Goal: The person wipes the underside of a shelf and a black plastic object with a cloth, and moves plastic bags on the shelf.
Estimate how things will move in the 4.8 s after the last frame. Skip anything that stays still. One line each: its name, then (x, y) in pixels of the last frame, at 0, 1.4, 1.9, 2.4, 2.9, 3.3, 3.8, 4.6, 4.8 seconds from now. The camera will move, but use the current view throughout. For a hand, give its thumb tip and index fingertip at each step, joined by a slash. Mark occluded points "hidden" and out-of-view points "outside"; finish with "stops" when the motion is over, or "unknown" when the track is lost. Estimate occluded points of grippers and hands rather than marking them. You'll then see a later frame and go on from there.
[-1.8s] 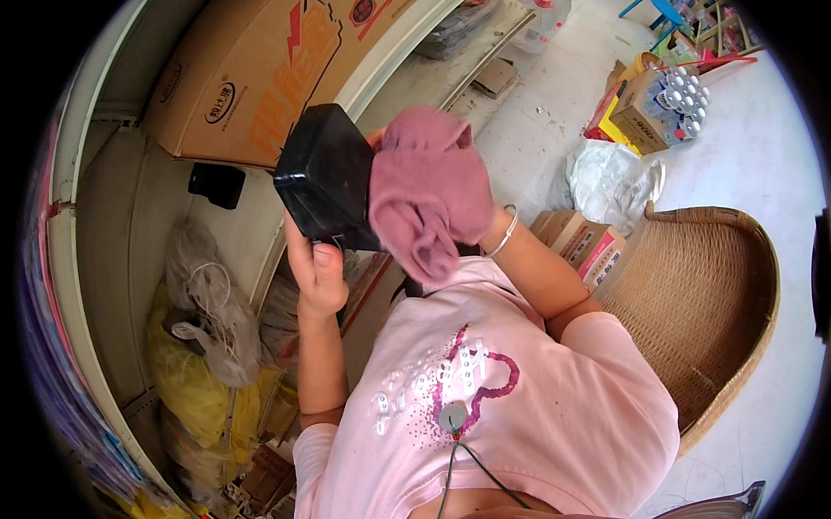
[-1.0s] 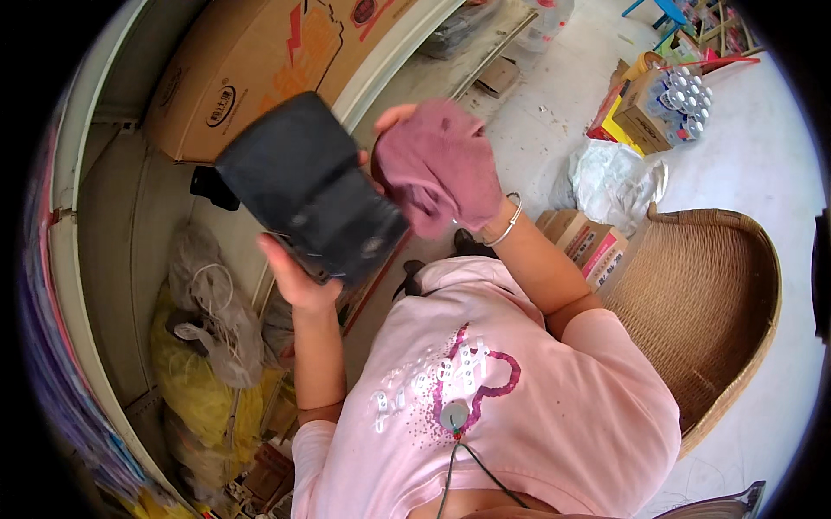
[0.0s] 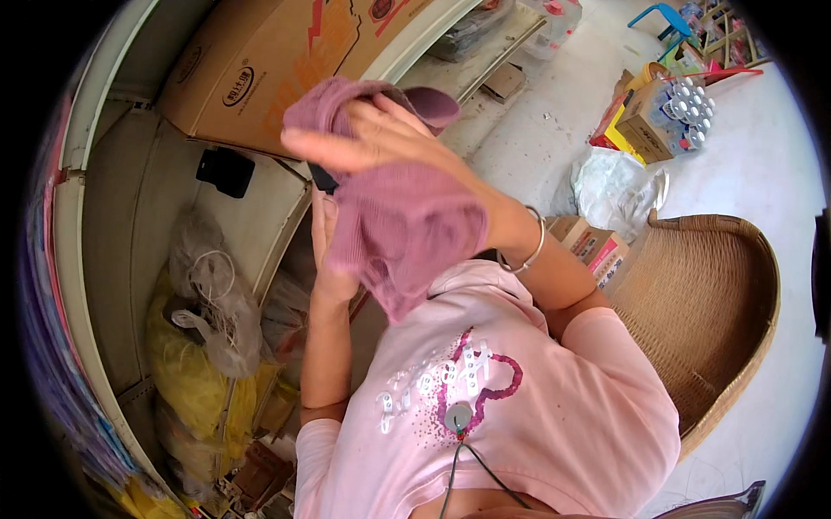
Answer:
black plastic mousetrap: (325, 178) (282, 181) (276, 164) (277, 174) (389, 153) (373, 184) (316, 208) (224, 206) (214, 205)
pink cloth: (396, 214) (455, 194) (388, 260) (450, 174) (462, 179) (446, 206) (420, 203) (483, 199) (486, 209)
left hand: (318, 190)/(345, 149) (236, 213)/(271, 152) (237, 214)/(285, 155) (276, 213)/(244, 169) (366, 223)/(286, 162) (418, 238)/(307, 162) (351, 219)/(296, 172) (215, 226)/(202, 181) (194, 217)/(198, 183)
right hand: (343, 227)/(290, 154) (421, 179)/(396, 143) (356, 266)/(325, 206) (437, 149)/(424, 105) (421, 175)/(431, 130) (394, 193)/(385, 160) (384, 201)/(380, 145) (485, 180)/(487, 157) (486, 195)/(488, 172)

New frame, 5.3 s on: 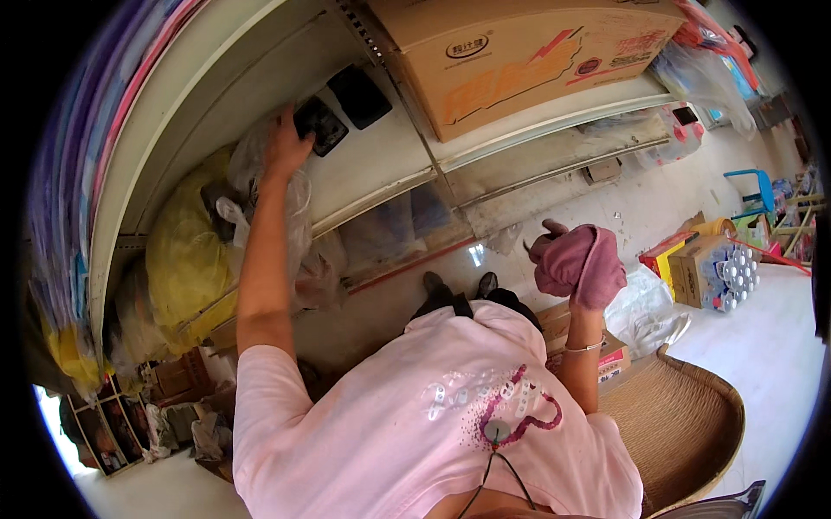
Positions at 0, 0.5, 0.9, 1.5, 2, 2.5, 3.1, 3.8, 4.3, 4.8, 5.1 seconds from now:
black plastic mousetrap: (321, 126) (347, 117) stops
black plastic mousetrap: (217, 205) (217, 205) (221, 200) (213, 214) (221, 191) (457, 240) (447, 204) (419, 213) (428, 218) (444, 224) (436, 229)
pink cloth: (578, 263) (575, 260) (575, 264) (569, 263) (563, 262) (522, 250) (543, 239) (584, 243) (578, 303) (596, 276) (650, 268)
left hand: (305, 134)/(299, 98) (258, 141)/(239, 114) (228, 205)/(218, 217) (205, 217)/(201, 220) (215, 223)/(211, 211) (441, 253)/(456, 223) (399, 214)/(413, 188) (386, 227)/(390, 199) (390, 230)/(398, 204) (409, 226)/(421, 206) (401, 234)/(414, 213)
right hand: (587, 245)/(585, 231) (612, 247)/(601, 230) (613, 249)/(603, 234) unknown

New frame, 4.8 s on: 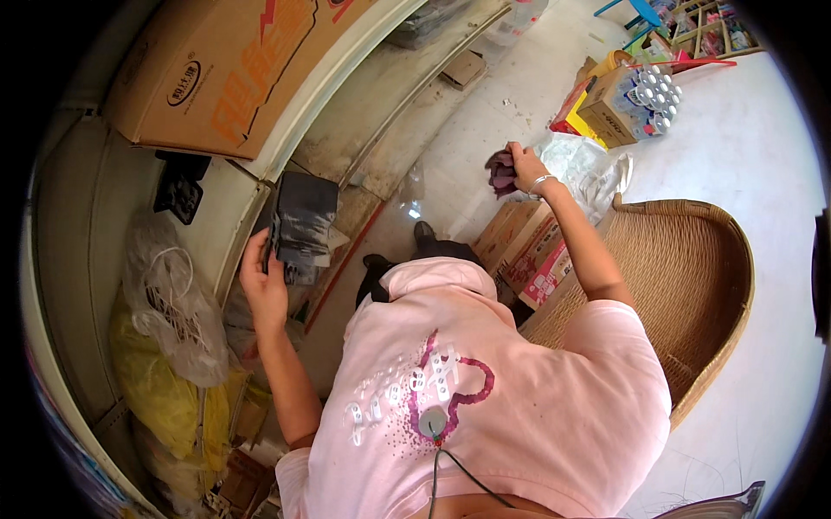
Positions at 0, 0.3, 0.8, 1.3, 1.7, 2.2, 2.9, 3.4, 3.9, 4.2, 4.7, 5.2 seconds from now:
black plastic mousetrap: (304, 227) (301, 236) (301, 232) (311, 217) (267, 172) (271, 185) (244, 201) (205, 218) (285, 212) (272, 206) (293, 200) (276, 194)
pink cloth: (501, 171) (528, 136) (442, 82) (312, 152) (299, 197) (295, 224) (328, 170) (312, 208) (315, 153) (309, 187) (314, 146) (339, 126)
left hand: (274, 252)/(272, 227) (273, 263)/(272, 237) (271, 261)/(267, 237) (277, 251)/(270, 230) (253, 244)/(239, 221) (241, 236)/(232, 213) (226, 240)/(215, 220) (198, 261)/(187, 236) (257, 242)/(249, 213) (258, 232)/(251, 202) (271, 228)/(262, 193) (256, 226)/(246, 199)
right hand: (514, 170)/(509, 151) (591, 132)/(592, 85) (479, 47)/(422, 46) (325, 154)/(307, 126) (331, 211)/(288, 196) (344, 219)/(293, 216) (355, 195)/(308, 183) (354, 211)/(307, 217) (345, 159)/(301, 136) (348, 191)/(300, 180) (329, 182)/(291, 160) (354, 156)/(320, 131)

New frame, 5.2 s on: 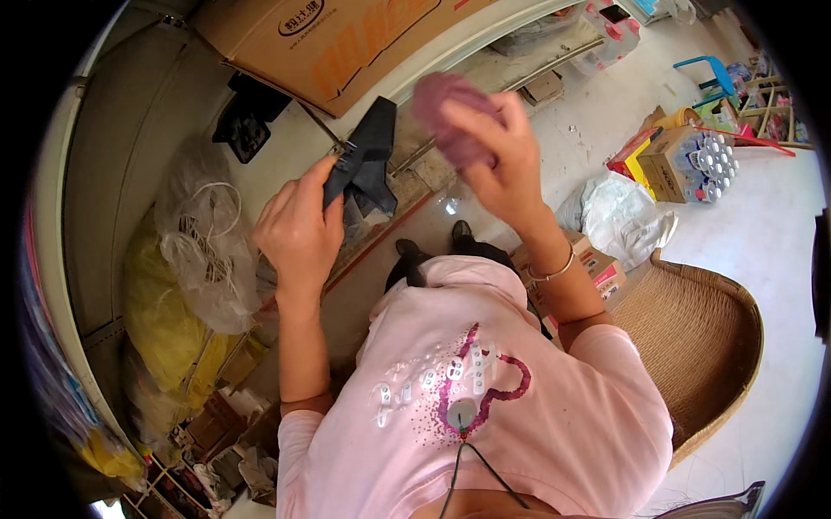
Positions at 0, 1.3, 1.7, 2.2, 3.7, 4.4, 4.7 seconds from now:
black plastic mousetrap: (365, 162) (346, 172) (310, 167) (320, 186) (368, 191) (328, 185) (353, 169)
pink cloth: (452, 117) (431, 181) (388, 202) (371, 174) (423, 161) (432, 205) (380, 225)
left hand: (332, 188)/(333, 158) (269, 165)/(296, 154) (324, 183)/(302, 142) (343, 201)/(309, 157) (361, 211)/(339, 158) (352, 227)/(302, 166) (393, 259)/(333, 157)
right hand: (455, 150)/(435, 115) (427, 163)/(420, 119) (388, 220)/(374, 169) (381, 192)/(346, 154) (419, 178)/(403, 130) (424, 221)/(400, 179) (401, 232)/(350, 212)

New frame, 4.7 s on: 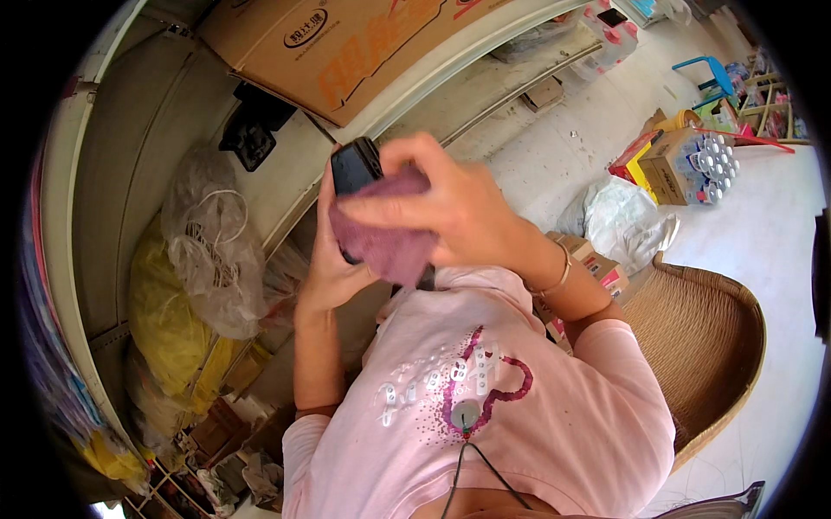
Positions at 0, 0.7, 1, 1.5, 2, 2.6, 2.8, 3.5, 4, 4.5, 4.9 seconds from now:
black plastic mousetrap: (358, 175) (313, 225) (336, 236) (333, 232) (295, 204) (288, 213) (293, 210) (226, 173) (285, 171) (289, 159) (289, 159)
pink cloth: (386, 230) (363, 257) (370, 170) (388, 166) (363, 267) (383, 245) (387, 211) (514, 198) (517, 203) (489, 216) (442, 237)
left hand: (398, 263)/(339, 164) (258, 263)/(301, 205) (270, 252)/(316, 198) (270, 245)/(314, 186) (244, 235)/(279, 173) (246, 237)/(280, 182) (253, 236)/(283, 187) (214, 171)/(205, 171) (282, 140)/(254, 145) (285, 152)/(246, 159) (246, 284)/(210, 251)
right hand: (406, 237)/(357, 217) (388, 260)/(331, 248) (407, 181)/(359, 149) (420, 176)/(373, 147) (373, 278)/(336, 262) (418, 245)/(360, 245) (423, 215)/(368, 205) (518, 196)/(512, 170) (523, 195)/(522, 172) (496, 202)/(492, 179) (449, 230)/(443, 205)

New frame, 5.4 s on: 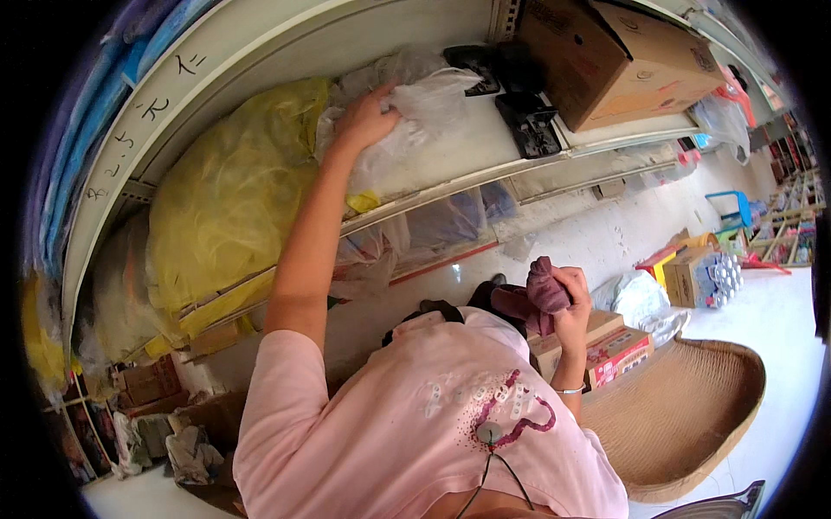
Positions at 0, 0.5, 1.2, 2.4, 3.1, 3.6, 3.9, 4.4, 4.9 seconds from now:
pink cloth: (539, 295) (537, 227) (420, 153) hidden (413, 150) stops
translucent plastic bag of white cords: (387, 119) (216, 157) (217, 200) (422, 140) (612, 52) (634, 34) (647, 23) stops
yellow plastic bag: (236, 201) (236, 201) (236, 201) (236, 201) (236, 201) (236, 201) (236, 201) (246, 187) (249, 185)
left hand: (397, 110)/(377, 77) (153, 178)/(173, 153) (187, 228)/(192, 217) (377, 236)/(375, 187) (398, 235)/(370, 199) (396, 274)/(369, 246) (352, 248)/(318, 221) (247, 179)/(243, 177) (215, 215)/(208, 208)
right hand: (551, 293)/(552, 270) (563, 196)/(547, 176) (388, 130)/(388, 84) (443, 180)/(457, 136) (707, 46)/(700, 32) (663, 11)/(660, 4) (690, 52)/(684, 41) (651, 164)/(636, 163) (583, 190)/(570, 187)

